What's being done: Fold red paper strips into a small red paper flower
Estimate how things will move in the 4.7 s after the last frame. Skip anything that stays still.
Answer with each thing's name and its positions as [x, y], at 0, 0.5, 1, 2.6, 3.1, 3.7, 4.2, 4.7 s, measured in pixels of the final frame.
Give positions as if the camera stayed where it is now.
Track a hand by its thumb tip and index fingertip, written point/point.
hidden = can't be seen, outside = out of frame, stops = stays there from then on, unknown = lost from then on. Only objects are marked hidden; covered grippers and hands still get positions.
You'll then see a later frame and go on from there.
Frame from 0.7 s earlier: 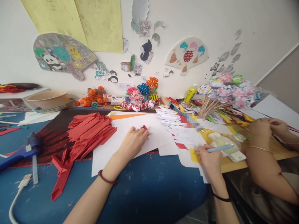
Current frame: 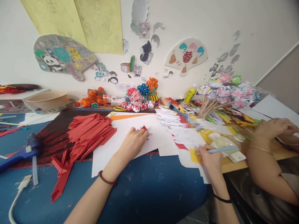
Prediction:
light blue pen: [221, 149] [221, 149] hidden [226, 151] [221, 149] [226, 151] [233, 155] [232, 168]

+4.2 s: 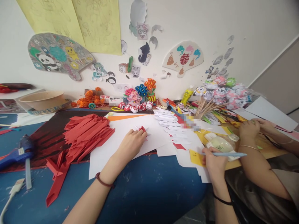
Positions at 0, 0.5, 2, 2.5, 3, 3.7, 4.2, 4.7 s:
light blue pen: [228, 154] [227, 167] [215, 174] [237, 159] hidden hidden hidden hidden
small yellow paper note: [195, 157] [195, 157] [211, 161] hidden hidden hidden hidden hidden
left hand: [145, 139]/[144, 139] [145, 138]/[145, 139] [143, 138]/[145, 138] [144, 138]/[145, 138] [143, 138]/[145, 139] [145, 136]/[144, 134] [144, 135]/[144, 133] [145, 134]/[144, 135]
right hand: [203, 149]/[206, 156] [205, 149]/[204, 151] [221, 161]/[217, 159] [241, 147]/[235, 145] unknown

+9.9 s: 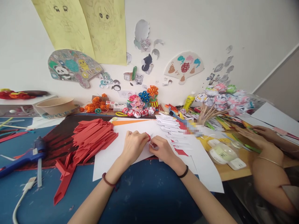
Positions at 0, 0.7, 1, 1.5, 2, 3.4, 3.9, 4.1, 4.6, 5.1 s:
left hand: [148, 137]/[147, 141] [150, 138]/[150, 138] [150, 138]/[149, 138] [149, 137]/[148, 138] [149, 137]/[148, 138] [144, 131]/[143, 135] [148, 138]/[146, 138] [149, 137]/[148, 138] [149, 135]/[149, 135] [149, 135]/[149, 135]
right hand: [152, 145]/[153, 148] [153, 141]/[154, 145] [153, 140]/[154, 144] [154, 138]/[153, 142] [153, 138]/[152, 141] [152, 142]/[152, 148] [154, 139]/[154, 143] [154, 139]/[154, 143] [154, 137]/[154, 141] [155, 137]/[152, 139]

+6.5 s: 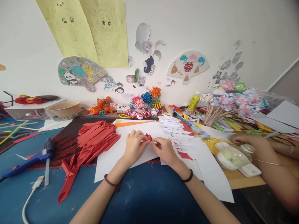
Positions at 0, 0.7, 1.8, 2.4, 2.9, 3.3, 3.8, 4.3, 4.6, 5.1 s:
small red folded paper flower: [148, 138] [146, 142] [155, 136] [150, 137] [155, 136] [154, 136] [154, 137] [150, 137] stops
left hand: [150, 140]/[148, 142] [147, 137]/[146, 143] [157, 148]/[157, 141] [152, 142]/[152, 139] [154, 142]/[154, 140] [152, 140]/[154, 140] [152, 142]/[153, 141] [147, 143]/[151, 143] [149, 142]/[151, 143] [151, 142]/[153, 141]
right hand: [153, 143]/[151, 146] [151, 148]/[152, 152] [161, 138]/[159, 141] [161, 138]/[158, 135] [159, 140]/[156, 140] [158, 141]/[155, 141] [157, 142]/[154, 142] [156, 143]/[152, 142] [156, 143]/[151, 141] [157, 143]/[154, 142]

